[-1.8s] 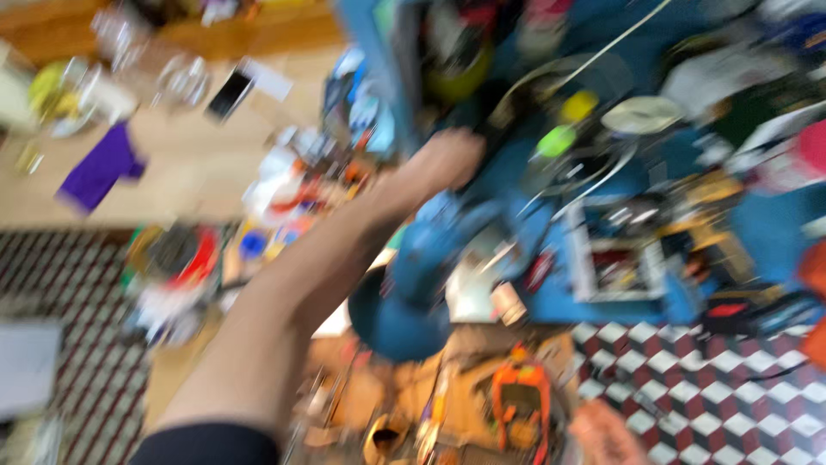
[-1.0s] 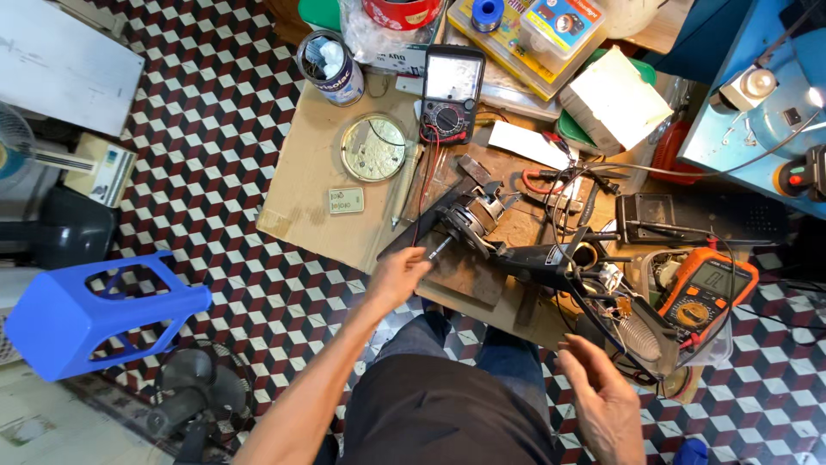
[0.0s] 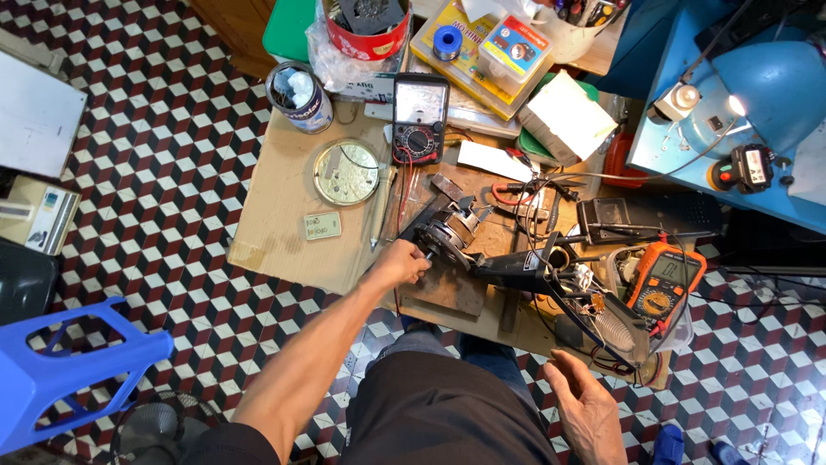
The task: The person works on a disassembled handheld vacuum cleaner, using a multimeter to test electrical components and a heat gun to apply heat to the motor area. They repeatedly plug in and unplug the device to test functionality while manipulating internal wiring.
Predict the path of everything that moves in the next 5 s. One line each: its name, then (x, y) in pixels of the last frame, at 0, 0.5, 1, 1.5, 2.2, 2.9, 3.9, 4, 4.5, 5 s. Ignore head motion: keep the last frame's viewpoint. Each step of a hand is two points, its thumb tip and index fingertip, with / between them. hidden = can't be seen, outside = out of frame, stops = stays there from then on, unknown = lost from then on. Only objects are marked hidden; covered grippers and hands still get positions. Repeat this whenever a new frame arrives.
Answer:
metal motor shaft: (427, 257) (423, 260) (420, 261) stops
left hand: (427, 265)/(422, 265) (428, 272)/(414, 273) (418, 267)/(416, 274) (421, 276)/(407, 267) (419, 274)/(410, 275) (418, 278)/(411, 273) (401, 254)/(410, 266) (402, 254)/(410, 267) (412, 264)/(410, 274) (414, 275)/(407, 270)
right hand: (550, 369)/(554, 354) (522, 390)/(528, 376) (505, 394)/(516, 383) (493, 387)/(501, 373) (494, 395)/(505, 383) (491, 399)/(502, 385) (486, 395)/(494, 378) (487, 394)/(496, 378) (491, 397)/(502, 381) (493, 400)/(504, 385)

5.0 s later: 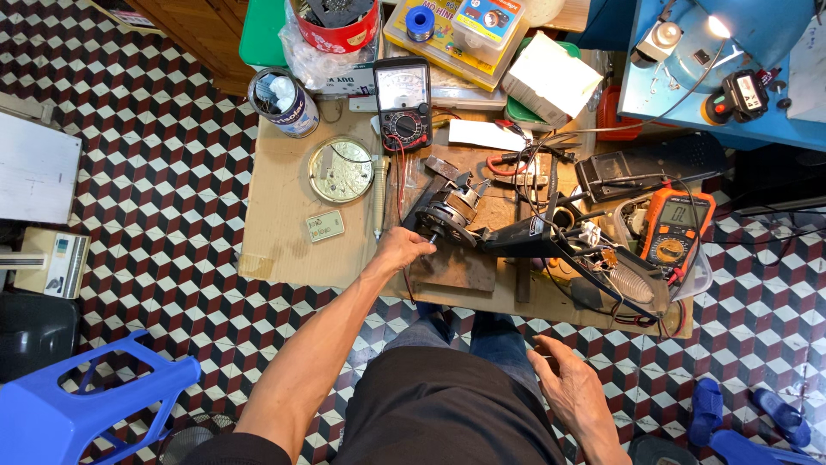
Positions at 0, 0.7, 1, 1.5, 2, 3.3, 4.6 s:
left hand: (432, 249)/(424, 247) (430, 250)/(422, 250) (432, 250)/(425, 250) (433, 245)/(432, 254) (435, 266)/(414, 239) (424, 249)/(418, 250) (562, 264)/(578, 253)
right hand: (532, 355)/(539, 340) (535, 356)/(543, 340) (536, 355)/(543, 339) (533, 352)/(540, 336) (528, 354)/(534, 338) (510, 353)/(519, 337) (747, 335)/(733, 312)

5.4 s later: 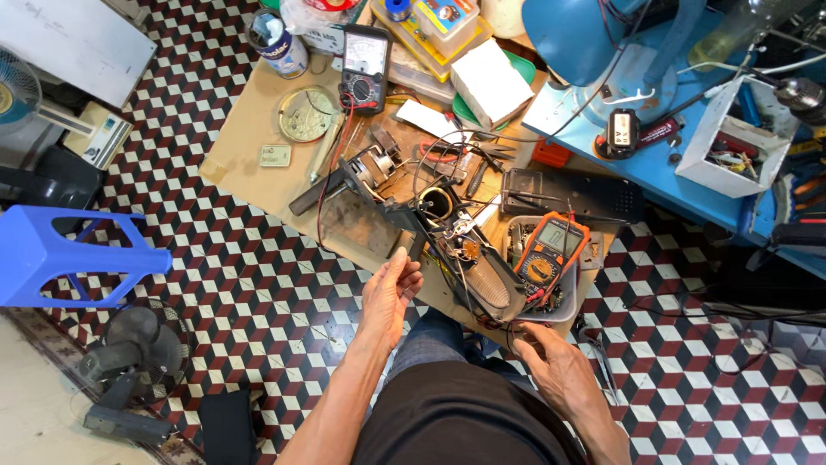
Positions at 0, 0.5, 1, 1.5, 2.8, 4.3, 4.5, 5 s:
left hand: (398, 256)/(405, 262) (424, 246)/(432, 249) (414, 246)/(426, 248) (337, 223)/(356, 232) (322, 184)/(315, 194) (315, 185)/(318, 188) (313, 187)/(316, 189) (310, 189)/(312, 191)
right hand: (519, 343)/(523, 325) (534, 328)/(537, 315) (526, 328)/(530, 312) (491, 311)/(498, 294) (317, 196)/(338, 192) (316, 204)/(336, 195) stops

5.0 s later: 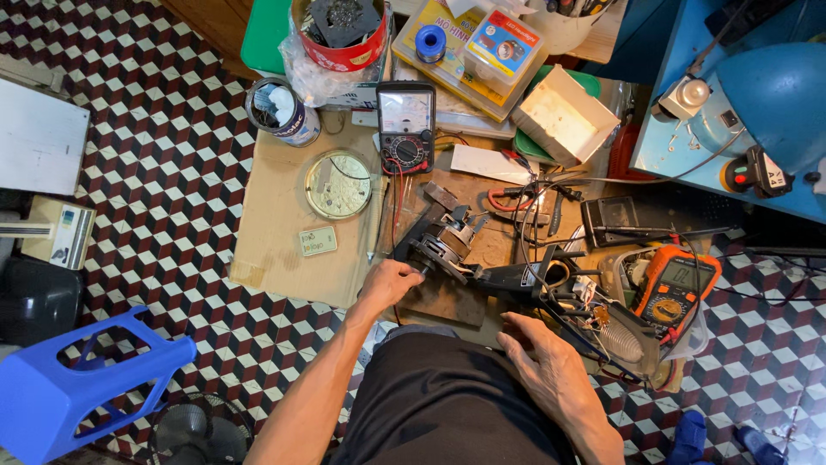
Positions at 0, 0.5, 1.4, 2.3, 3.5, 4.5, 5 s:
left hand: (420, 278)/(415, 276) (422, 274)/(414, 276) (417, 281)/(408, 280) (398, 253)/(401, 260) (521, 265)/(531, 270) (694, 300)/(683, 274) (710, 260)/(709, 234)
right hand: (502, 341)/(508, 314) (499, 346)/(508, 322) (481, 330)/(488, 311) (482, 341)/(489, 316) (609, 398)/(612, 373) outside outside

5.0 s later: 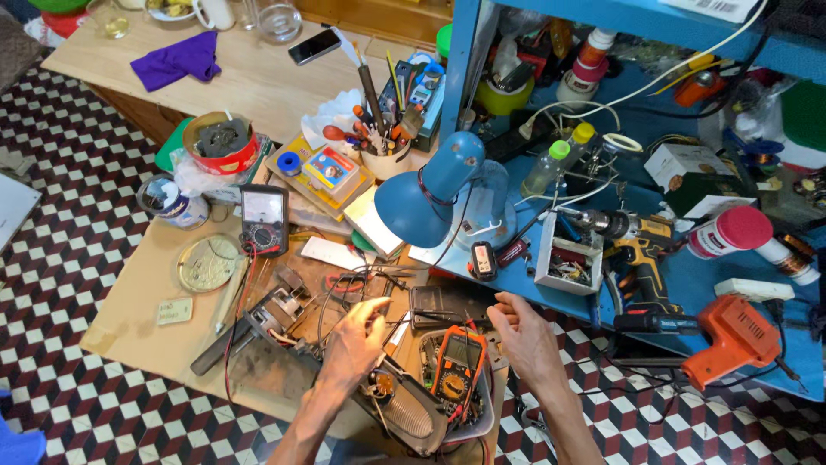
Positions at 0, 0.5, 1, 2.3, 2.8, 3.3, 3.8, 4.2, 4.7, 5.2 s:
black power plug with cord: hidden hidden (493, 163) (497, 172) (492, 160) (502, 163) (491, 164) (494, 150) (485, 120) (321, 141)
left hand: (379, 317)/(384, 297) (416, 136)/(428, 126) (447, 184)/(454, 181) (452, 174)/(466, 160) (455, 173)/(466, 161) (455, 169)/(472, 154) (456, 179)/(465, 172) (461, 174)/(465, 175) (441, 138)/(463, 138) (316, 141)/(336, 153)
right hand: (493, 311)/(499, 296) (513, 139)/(518, 132) (471, 132)/(488, 153) (482, 144)/(492, 159) (475, 127)/(484, 137) (491, 141)/(484, 128) (491, 145)/(483, 140) (481, 128)/(480, 119) (456, 106)/(470, 93) (469, 51)/(483, 23)

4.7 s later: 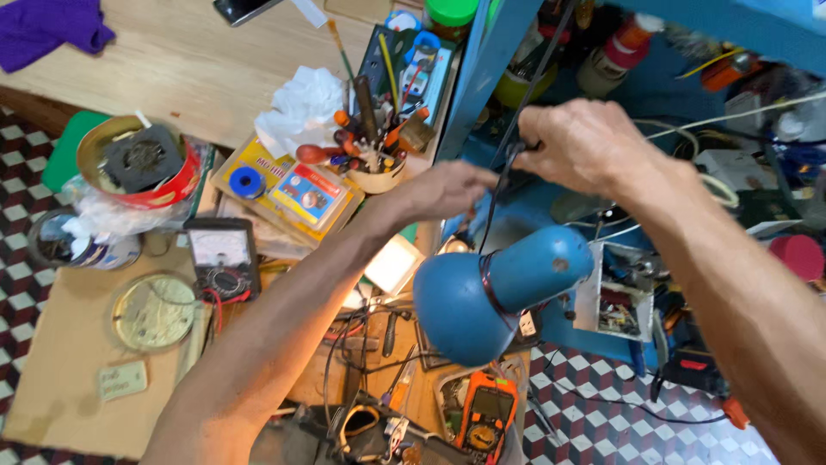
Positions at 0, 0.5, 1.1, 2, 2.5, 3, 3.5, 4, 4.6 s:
orange soldering gun: (736, 413) (736, 413) (736, 413) (780, 374) (758, 356) (766, 459) outside (511, 463) (507, 456)
black power plug with cord: (524, 147) (307, 178) hidden hidden hidden (327, 248) stops
left hand: (482, 190)/(505, 184) (323, 229)/(347, 230) outside outside outside outside outside outside outside
right hand: (516, 163)/(534, 142) (646, 192)/(676, 144) outside (761, 386)/(814, 398) (740, 387)/(764, 372) (720, 429)/(746, 401) outside outside outside

